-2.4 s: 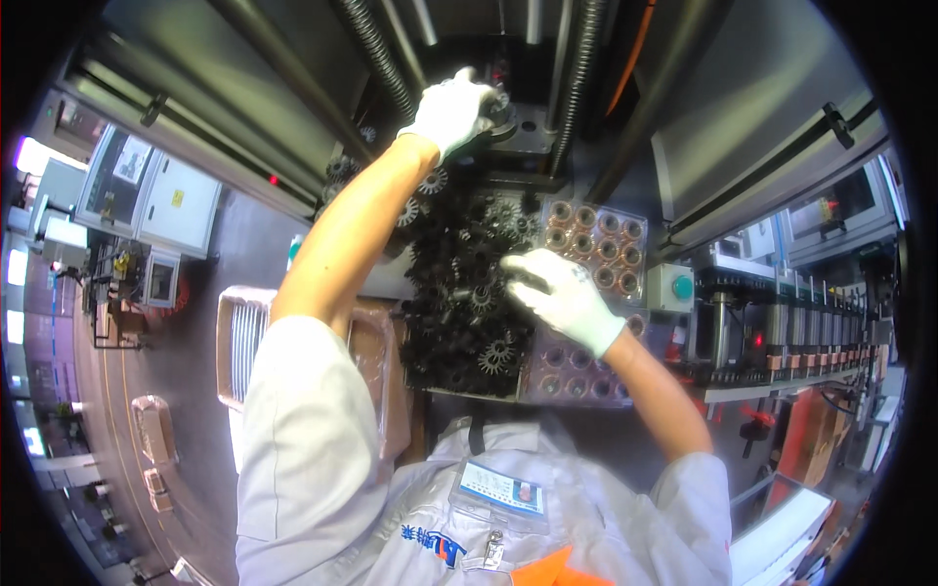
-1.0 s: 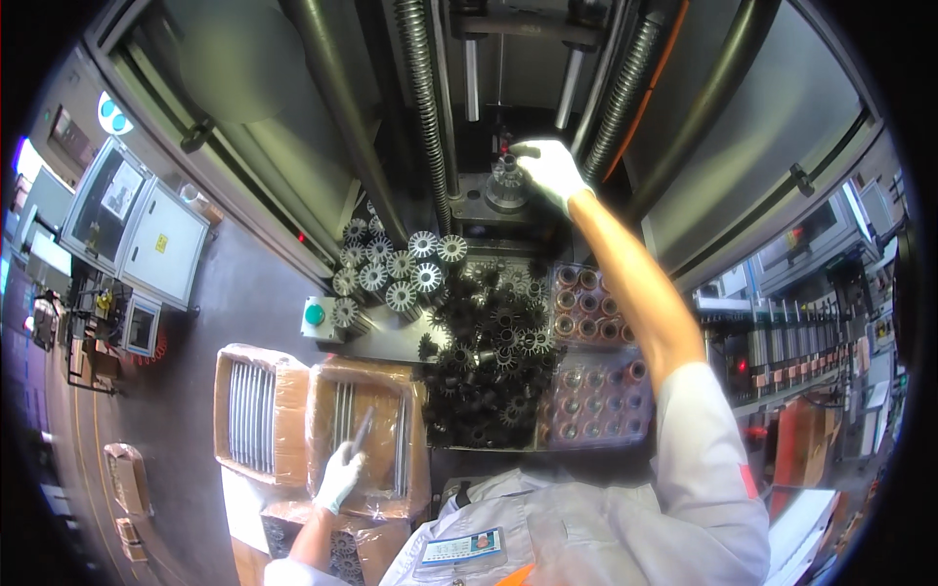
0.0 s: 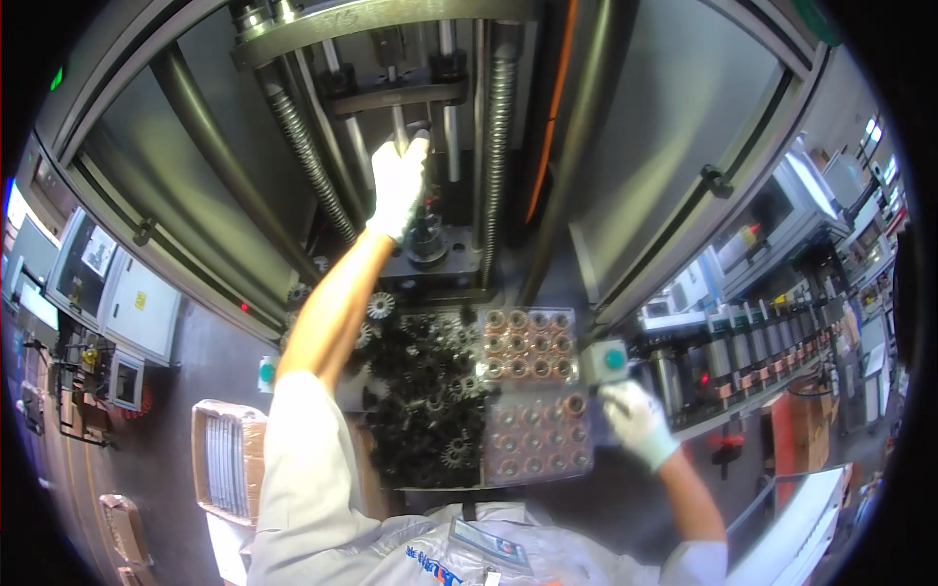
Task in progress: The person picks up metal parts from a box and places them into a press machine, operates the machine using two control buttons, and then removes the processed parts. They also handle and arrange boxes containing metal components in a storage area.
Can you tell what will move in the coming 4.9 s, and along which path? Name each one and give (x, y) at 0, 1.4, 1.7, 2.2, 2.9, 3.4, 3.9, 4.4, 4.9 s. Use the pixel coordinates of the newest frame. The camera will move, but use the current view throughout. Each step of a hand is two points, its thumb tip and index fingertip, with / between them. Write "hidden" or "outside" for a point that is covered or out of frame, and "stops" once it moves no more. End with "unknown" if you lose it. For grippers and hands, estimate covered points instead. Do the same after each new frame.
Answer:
copper commutator ring: (575, 404) (575, 404) (575, 404) (575, 404) (575, 404) (575, 404) (567, 401) (551, 394) (532, 430)
clear plastic blister tray: (536, 435) (536, 435) (536, 435) (536, 435) (536, 435) (539, 434) (531, 439) (588, 494) (601, 415)
left hand: (424, 138)/(421, 152) outside/(649, 583) outside outside (502, 498)/(497, 472) (517, 473)/(510, 455) (561, 420)/(560, 404) (541, 399)/(534, 387) (522, 440)/(511, 423)
right hand: (609, 407)/(604, 392) (620, 373)/(611, 353) (609, 373)/(602, 355) (618, 375)/(611, 355) (615, 392)/(612, 371) (607, 434)/(604, 416) (570, 452)/(578, 417) (617, 514)/(620, 487) (595, 447)/(602, 443)

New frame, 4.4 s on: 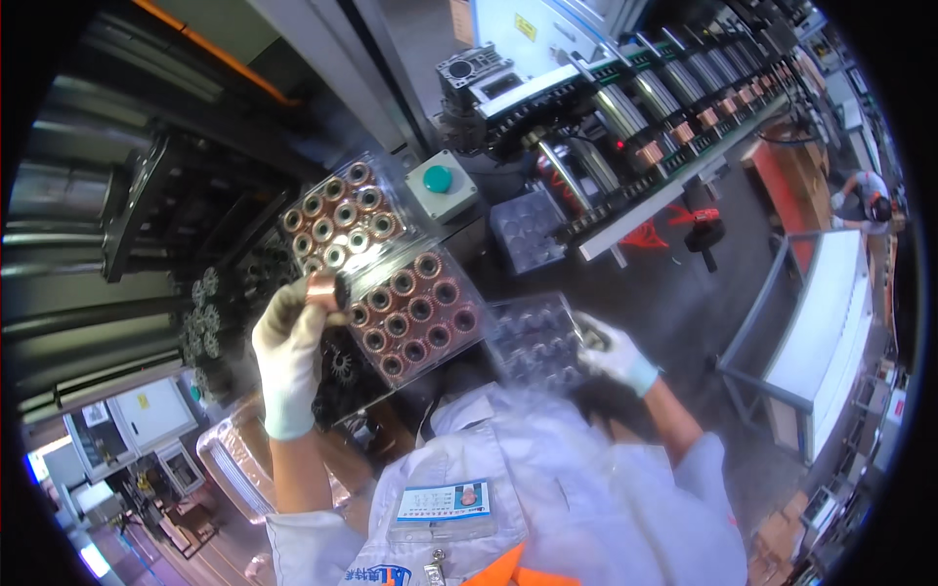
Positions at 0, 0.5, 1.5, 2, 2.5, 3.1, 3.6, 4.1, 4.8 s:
slotted steel rotor core: hidden hidden hidden hidden (212, 191) (217, 278) (565, 106) (572, 124) hidden
steel shaft: hidden hidden hidden hidden hidden (218, 242) (557, 80) (557, 100) hidden
copper commutator ring: (324, 290) (345, 335) (329, 385) (284, 407) (270, 466) (225, 289) (232, 206) hidden hidden
clear plastic blister tray: (533, 341) (534, 229) (528, 226) hidden hidden hidden (524, 235) stops
left hand: (314, 303)/(319, 286) (339, 351)/(337, 330) (334, 397)/(331, 383) (293, 418)/(292, 394) (278, 469)/(278, 459) (230, 295)/(224, 295) (235, 206)/(231, 200) (237, 195)/(222, 197) (249, 216)/(240, 203)
right hand: (579, 356)/(575, 316) (542, 268)/(552, 260) (532, 272)/(540, 256) (392, 340)/(378, 324) (212, 208)/(218, 158) (245, 292)/(251, 249) (557, 128)/(599, 96) (552, 143)/(587, 127) (474, 162)/(475, 117)

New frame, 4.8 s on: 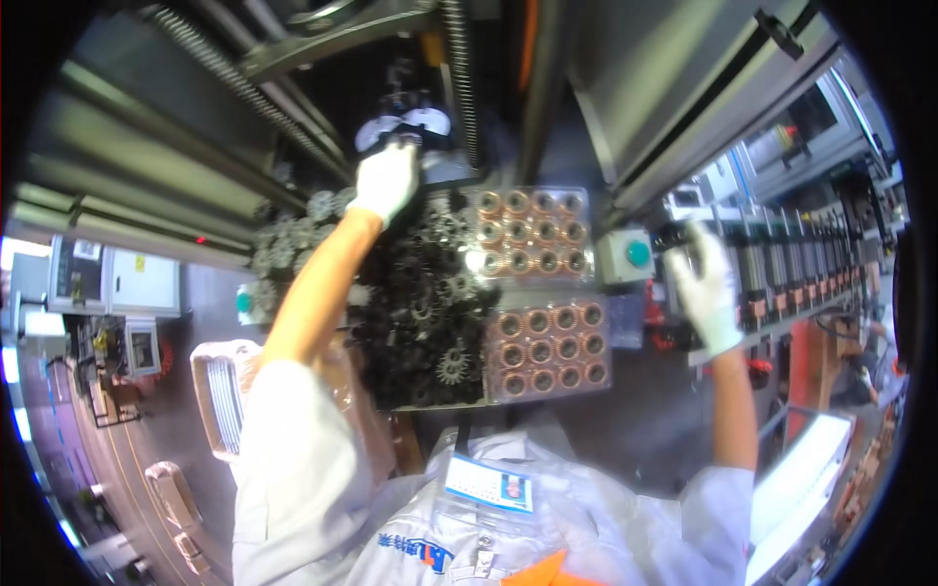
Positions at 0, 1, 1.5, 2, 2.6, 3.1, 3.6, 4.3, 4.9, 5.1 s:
black plastic end insulator: hidden (343, 296) (369, 106) (403, 115) hidden hidden hidden hidden hidden hidden
slotted steel rotor core: hidden (272, 287) (278, 306) (312, 202) (376, 64) (389, 113) stops
black plastic end insulator: hidden hidden hidden hidden hidden hidden (422, 234) (406, 100) (408, 100) (398, 105)
steel shaft: hidden hidden hidden hidden hidden hidden (356, 387) (341, 411) (293, 267) (319, 124)
left hand: (414, 161)/(410, 143) (287, 304)/(276, 284) (290, 327)/(274, 315) (323, 222)/(293, 213) (379, 84)/(370, 61) (386, 127)/(375, 93) (369, 387)/(352, 366) (352, 419)/(351, 406) (321, 283)/(317, 265) (345, 146)/(349, 132)
right hand: (673, 256)/(688, 223) (358, 294)/(350, 287) (401, 111)/(393, 96) (420, 85)/(421, 65) (484, 265)/(477, 244) (409, 285)/(399, 258) (427, 254)/(403, 232) (412, 112)/(408, 94) (423, 109)/(400, 90) (414, 110)/(393, 87)

